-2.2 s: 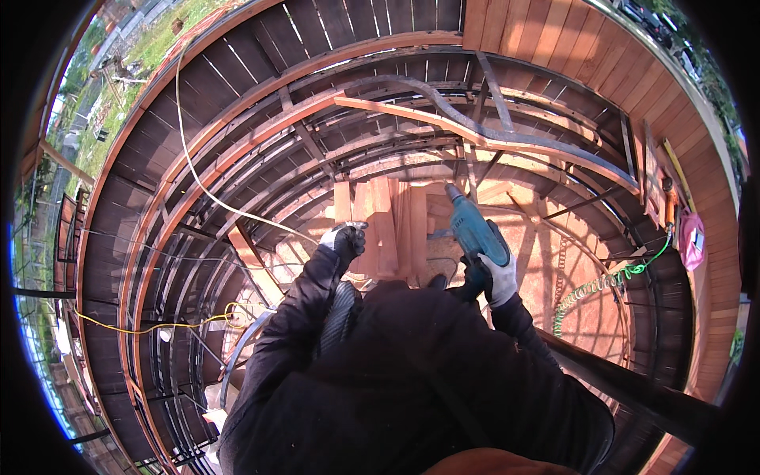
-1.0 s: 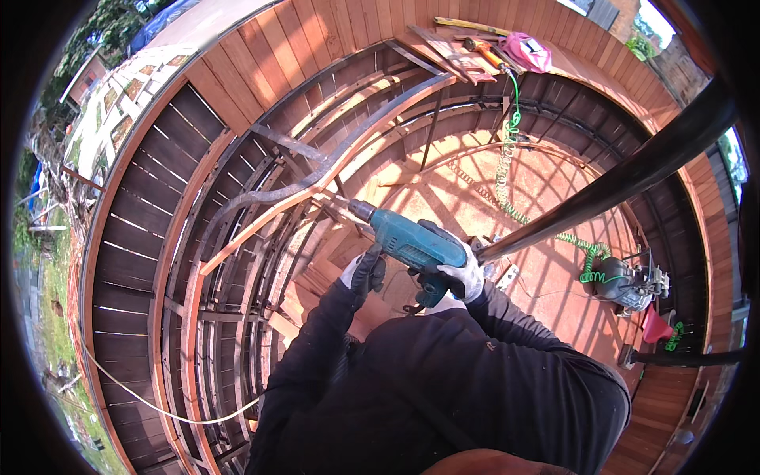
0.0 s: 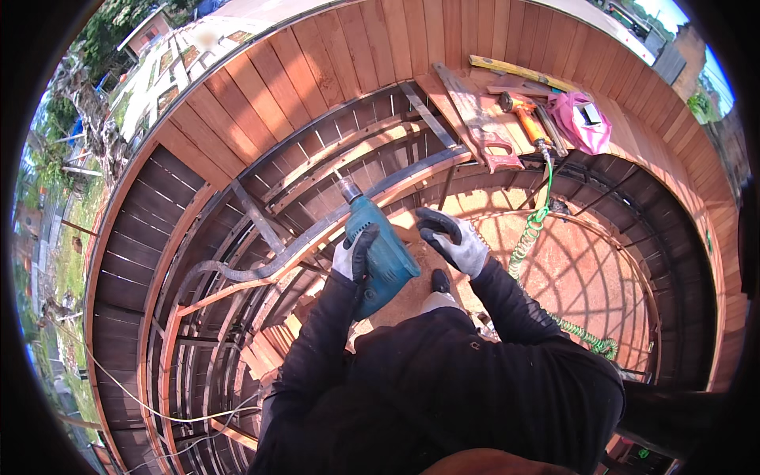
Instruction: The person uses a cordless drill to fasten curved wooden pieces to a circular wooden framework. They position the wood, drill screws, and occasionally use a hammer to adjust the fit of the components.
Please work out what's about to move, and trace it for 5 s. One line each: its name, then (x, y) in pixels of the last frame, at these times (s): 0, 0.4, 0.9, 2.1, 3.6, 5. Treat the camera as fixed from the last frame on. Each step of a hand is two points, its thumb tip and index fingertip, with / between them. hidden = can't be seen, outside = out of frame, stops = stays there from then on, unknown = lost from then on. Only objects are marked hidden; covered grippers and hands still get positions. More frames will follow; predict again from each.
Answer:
teal electric drill: (380, 247) (426, 157) (389, 212) (292, 375) (278, 387) (278, 387)
rusty hand saw with red handle: (479, 122) (477, 116) (451, 104) (208, 235) (138, 311) (132, 318)
long thin bent wooden strip: (279, 273) (279, 273) (279, 273) (279, 273) (241, 279) (238, 283)
left hand: (371, 230)/(377, 226) (423, 148)/(416, 152) (386, 198)/(381, 204) (284, 371)/(301, 381) (206, 301)/(215, 284) (206, 297)/(212, 284)
right hand: (429, 238)/(429, 207) (492, 169)/(487, 146) (489, 139)/(484, 117) (240, 218)/(233, 198) (116, 274)/(107, 290) (109, 289)/(102, 298)

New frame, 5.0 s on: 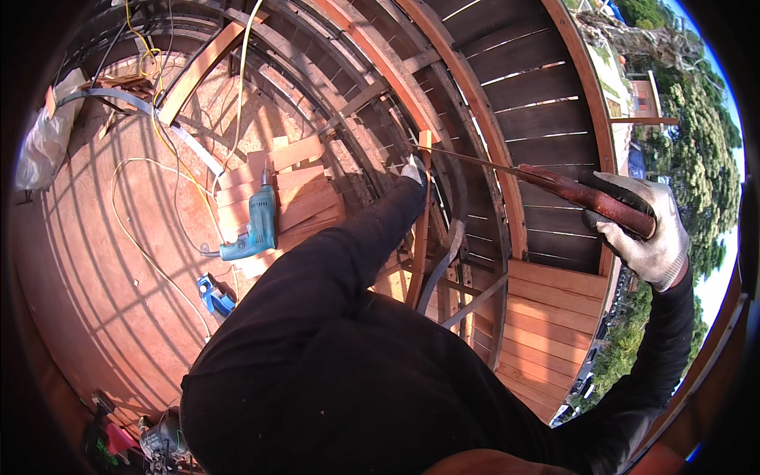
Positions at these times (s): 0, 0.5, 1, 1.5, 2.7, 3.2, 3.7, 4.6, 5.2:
rusty hand saw with red handle: (522, 173) (564, 176) (471, 128) (414, 68) (418, 73) (418, 73) (418, 73) (418, 73) (420, 81)
left hand: (416, 153)/(425, 168) (407, 154)/(419, 171) (400, 156)/(408, 168) (407, 192)/(405, 198) (423, 203)/(408, 193) (423, 202)/(405, 193) (425, 196)/(404, 184) (427, 197)/(407, 185) (385, 175)/(379, 177)
right hand: (599, 231)/(604, 180) (611, 261)/(623, 215) (489, 211)/(483, 201) (449, 136)/(433, 113) (397, 139)/(397, 147) (394, 140)/(399, 143) (392, 142)/(397, 146) (399, 145)/(406, 147) (441, 142)/(449, 118)

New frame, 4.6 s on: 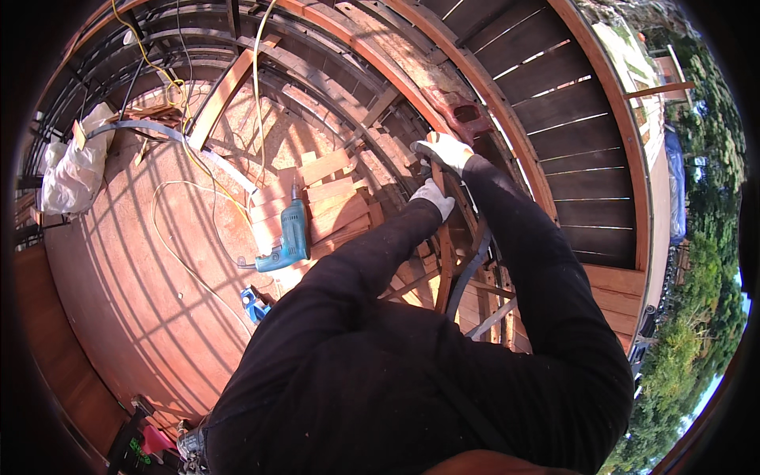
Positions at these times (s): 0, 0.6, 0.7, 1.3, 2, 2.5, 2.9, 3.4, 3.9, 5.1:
rusty hand saw with red handle: (425, 74) (426, 81) (436, 86) (532, 281) (506, 371) (465, 367) (373, 402) (357, 464) (394, 454) (547, 7)
metal screw: hidden hidden hidden (406, 205) (292, 296) (232, 352) (207, 327) (151, 254) (94, 50) (94, 50)
long thin bent wooden strip: (446, 264) (456, 248) stops
left hand: (452, 197)/(432, 187) (407, 179)/(402, 182) (406, 162)/(399, 166) (396, 228)/(409, 224) (283, 303)/(286, 289) (201, 380)/(208, 354) (155, 460)/outside unknown
right hand: (418, 148)/(427, 149) (457, 140)/(462, 114) (474, 140)/(476, 124) (520, 333)/(531, 318) (499, 406)/(514, 380) (486, 399)/(493, 375) (447, 455)/(465, 428) outside outside/(442, 460) (631, 189)/(641, 178)

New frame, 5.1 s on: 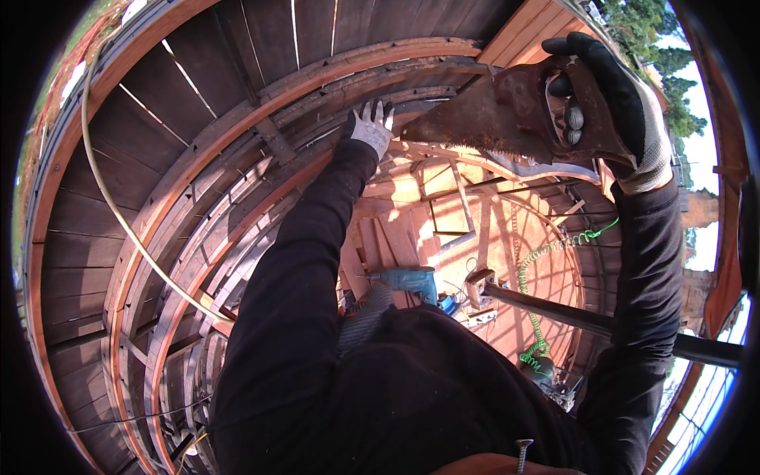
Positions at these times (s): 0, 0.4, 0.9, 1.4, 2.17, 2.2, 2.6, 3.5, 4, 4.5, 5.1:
rusty hand saw with red handle: (499, 113) (495, 113) (491, 109) (494, 89) (468, 95) (454, 103) (435, 119) (440, 104) (421, 122) (452, 93) (445, 108)
right hand: (577, 79)/(562, 46) (569, 81)/(555, 42) (557, 85)/(543, 34) (542, 37)/(533, 22) (504, 69)/(505, 41) (494, 74)/(497, 50) (466, 65)/(471, 61) (472, 80)/(474, 52) (449, 81)/(452, 66) (472, 60)/(478, 45) (474, 51)/(477, 46)

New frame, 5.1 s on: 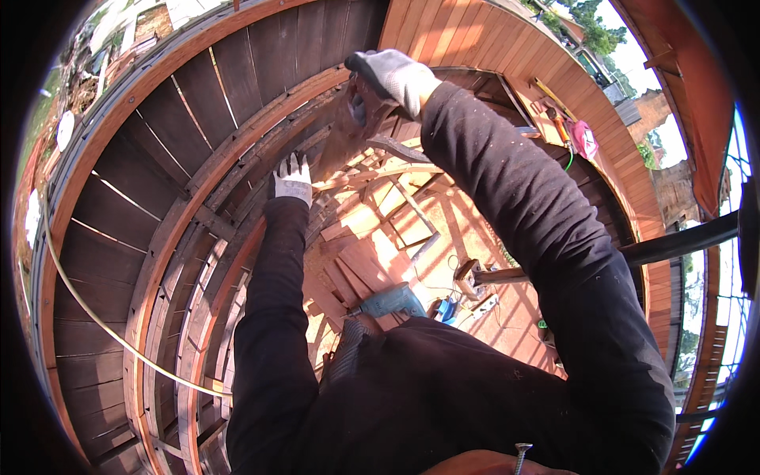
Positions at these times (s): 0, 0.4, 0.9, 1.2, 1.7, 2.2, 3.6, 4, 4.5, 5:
rusty hand saw with red handle: (342, 137) (340, 138) (333, 150) (322, 157) (327, 159) (324, 138) (341, 155) (328, 151) (326, 149) (326, 139)
right hand: (345, 73)/(350, 65) (363, 79)/(357, 67) (352, 109)/(343, 91) (331, 98)/(321, 98) (336, 97)/(327, 98) (334, 74)/(323, 84) (336, 81)/(331, 87) (327, 85)/(325, 95) (331, 79)/(327, 88) (336, 80)/(330, 89)

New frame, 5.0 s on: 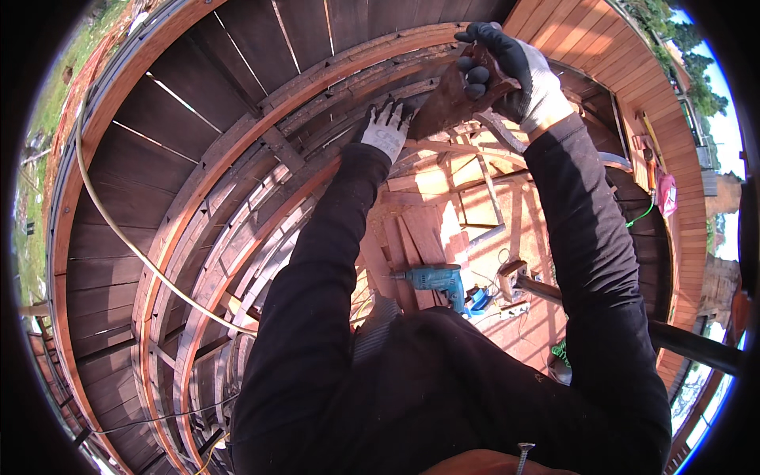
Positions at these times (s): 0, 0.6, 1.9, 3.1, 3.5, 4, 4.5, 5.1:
rusty hand saw with red handle: (446, 102) (438, 119) (441, 108) (447, 125) (442, 129) (537, 180) (602, 324) (568, 336)
left hand: (401, 133)/(408, 115) (402, 136)/(411, 116) (400, 150)/(404, 134) (396, 149)/(402, 130) (387, 159)/(385, 144) (394, 153)/(395, 115) (441, 140)/(449, 102) (441, 141)/(446, 99)
right hand: (477, 43)/(466, 49) (456, 58)/(452, 64) (454, 50)/(444, 53) (467, 77)/(466, 79) (473, 75)/(477, 78) (613, 199)/(601, 161) (613, 366)/(623, 345) (579, 354)/(585, 340)

